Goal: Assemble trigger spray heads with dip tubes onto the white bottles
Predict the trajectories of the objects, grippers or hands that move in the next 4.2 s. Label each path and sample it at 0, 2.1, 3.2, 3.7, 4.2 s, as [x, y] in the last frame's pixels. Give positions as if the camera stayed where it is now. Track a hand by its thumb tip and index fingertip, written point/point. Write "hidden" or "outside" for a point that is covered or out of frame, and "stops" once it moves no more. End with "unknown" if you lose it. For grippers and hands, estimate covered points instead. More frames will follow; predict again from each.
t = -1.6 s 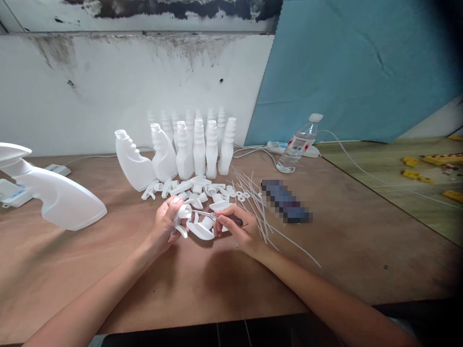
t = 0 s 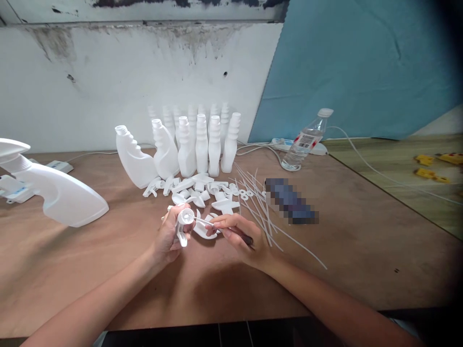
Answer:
clear-handled screwdriver: [228, 230] [246, 234] [275, 193] [278, 195] [273, 200]
white trigger spray head: [185, 223] [200, 244] [157, 206] [153, 211] [153, 211]
white plastic bottle: [70, 198] [70, 198] [70, 198] [74, 189] [79, 178]
white trigger spray head: [11, 151] [11, 151] [11, 151] [62, 151] [101, 151]
left hand: [188, 207]/[185, 218] [209, 222]/[209, 237] [169, 205]/[173, 198] unknown
right hand: [225, 230]/[216, 231] [209, 243]/[215, 238] [255, 185]/[253, 189] [265, 180]/[255, 181] [256, 185]/[248, 193]

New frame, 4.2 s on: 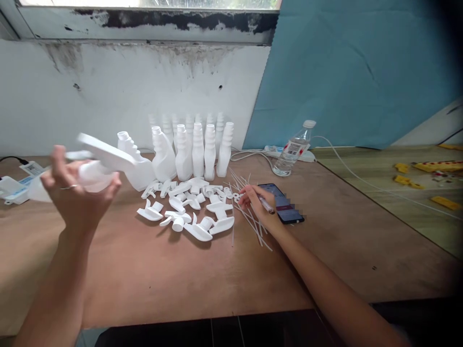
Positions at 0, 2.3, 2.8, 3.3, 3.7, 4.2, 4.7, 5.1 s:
clear-handled screwdriver: [262, 201] [262, 203] [256, 207] [246, 211] [241, 217] [251, 213] [282, 206] [264, 195]
white plastic bottle: [85, 177] hidden [111, 159] stops
white trigger spray head: [105, 154] [251, 189] [240, 192] [217, 211] [208, 224] [216, 241] [219, 257] [214, 236]
thin white dip tube: hidden [210, 166] [212, 155] [245, 151] [240, 170] [230, 173] [250, 167] [249, 175]
right hand: [247, 187]/[240, 195] [241, 192]/[251, 187] [236, 196]/[242, 191] [228, 207]/[226, 203] [224, 214]/[217, 209] [230, 204]/[231, 216] [253, 189]/[253, 197] [248, 185]/[249, 182]

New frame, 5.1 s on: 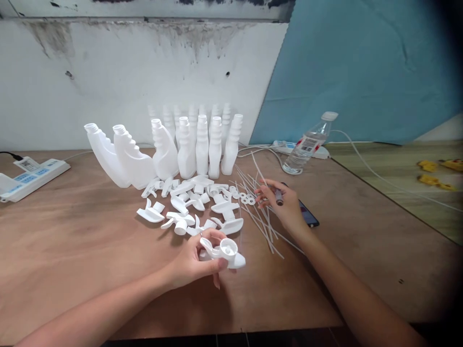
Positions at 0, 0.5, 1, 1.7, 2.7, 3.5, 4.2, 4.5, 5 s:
clear-handled screwdriver: [277, 198] [273, 208] [260, 238] [249, 232] [253, 235] [255, 237] [254, 236] [257, 231] [258, 265]
white trigger spray head: [225, 254] [216, 255] [213, 245] [204, 237] [210, 243] stops
small white ring gasket: hidden [220, 253] [217, 242] [208, 234] [214, 241] stops
left hand: [229, 261]/[227, 243] [228, 268]/[232, 252] [222, 253]/[226, 229] [214, 244]/[218, 230] [213, 252]/[218, 250] stops
right hand: [259, 186]/[260, 182] [257, 198]/[238, 203] [234, 236]/[241, 237] [227, 233]/[224, 234] [230, 233]/[231, 241] [232, 234]/[230, 239] [232, 237]/[230, 241] [235, 233]/[234, 237] [231, 248]/[230, 254]

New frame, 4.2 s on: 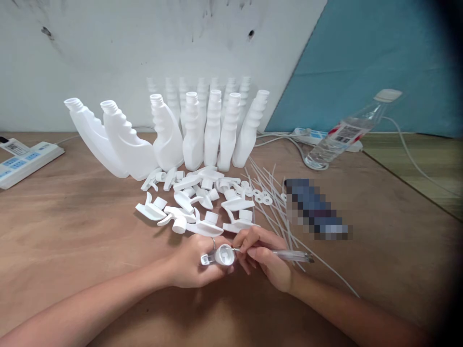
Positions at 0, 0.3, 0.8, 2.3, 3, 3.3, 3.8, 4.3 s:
clear-handled screwdriver: [279, 254] [282, 248] [285, 296] [260, 240] [310, 223] [327, 197] [345, 189] [327, 192]
white trigger spray head: [221, 255] [219, 253] [221, 253] [220, 257] [219, 254] [218, 256] [185, 217] [176, 194]
small white ring gasket: [225, 254] [223, 252] [226, 252] [227, 256] [260, 205] hidden hidden hidden
left hand: [229, 270]/[229, 267] [228, 267]/[228, 264] [226, 265]/[229, 263] [232, 272]/[231, 267] [232, 269]/[229, 264] [231, 273]/[230, 263] [192, 219]/[194, 206] [189, 206]/[188, 189]
right hand: [248, 251]/[246, 256] [253, 246]/[251, 252] [247, 266]/[246, 274] [233, 254]/[239, 247] [260, 203]/[274, 209] [283, 178]/[299, 188] [326, 181]/[324, 178] [328, 185]/[312, 180]

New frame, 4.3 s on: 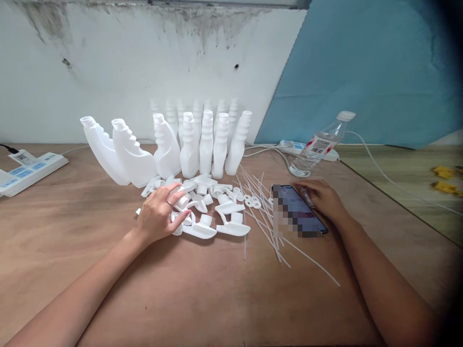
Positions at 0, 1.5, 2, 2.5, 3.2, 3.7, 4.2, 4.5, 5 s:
white trigger spray head: [174, 200] [160, 193] [160, 193] [160, 193] [159, 191] [214, 248] [213, 254] stops
left hand: [186, 208]/[185, 192] [97, 177]/[99, 189] [101, 188]/[100, 190] [103, 177]/[114, 179] [161, 193]/[168, 182] [200, 260]/[220, 248] [212, 264]/[217, 247] [208, 260]/[219, 244] [210, 260]/[216, 259]
right hand: [308, 190]/[295, 186] [345, 175]/[338, 193] [330, 176]/[325, 177] [327, 177]/[316, 182] [250, 202]/[246, 205] [249, 204]/[247, 204] [224, 254]/[217, 249] [229, 257]/[217, 249] [224, 257]/[219, 255]

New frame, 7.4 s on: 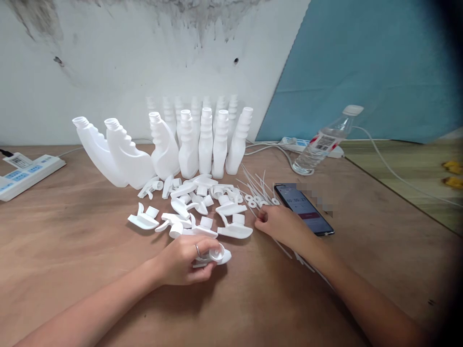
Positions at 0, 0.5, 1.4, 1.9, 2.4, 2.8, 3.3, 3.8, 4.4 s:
white trigger spray head: [216, 255] [216, 256] [216, 255] [220, 259] [221, 258] [221, 257] [221, 257] [223, 258] [223, 261]
thin white dip tube: [273, 239] [267, 234] [269, 177] [314, 206] [336, 229] [336, 225] [329, 284] [296, 210] [264, 190]
left hand: [209, 264]/[221, 251] [209, 264]/[221, 252] [210, 265]/[221, 241] [216, 267]/[228, 252] [216, 267]/[227, 253] [216, 266]/[227, 251] [221, 267]/[226, 257] [223, 265]/[227, 260] [225, 267]/[228, 264]
right hand: [259, 220]/[262, 224] [259, 217]/[262, 218] [251, 207]/[252, 210] [237, 243]/[233, 249] [238, 252]/[234, 260] [234, 248]/[234, 259] [231, 252]/[234, 266] [256, 234]/[250, 248] [247, 220]/[255, 250]

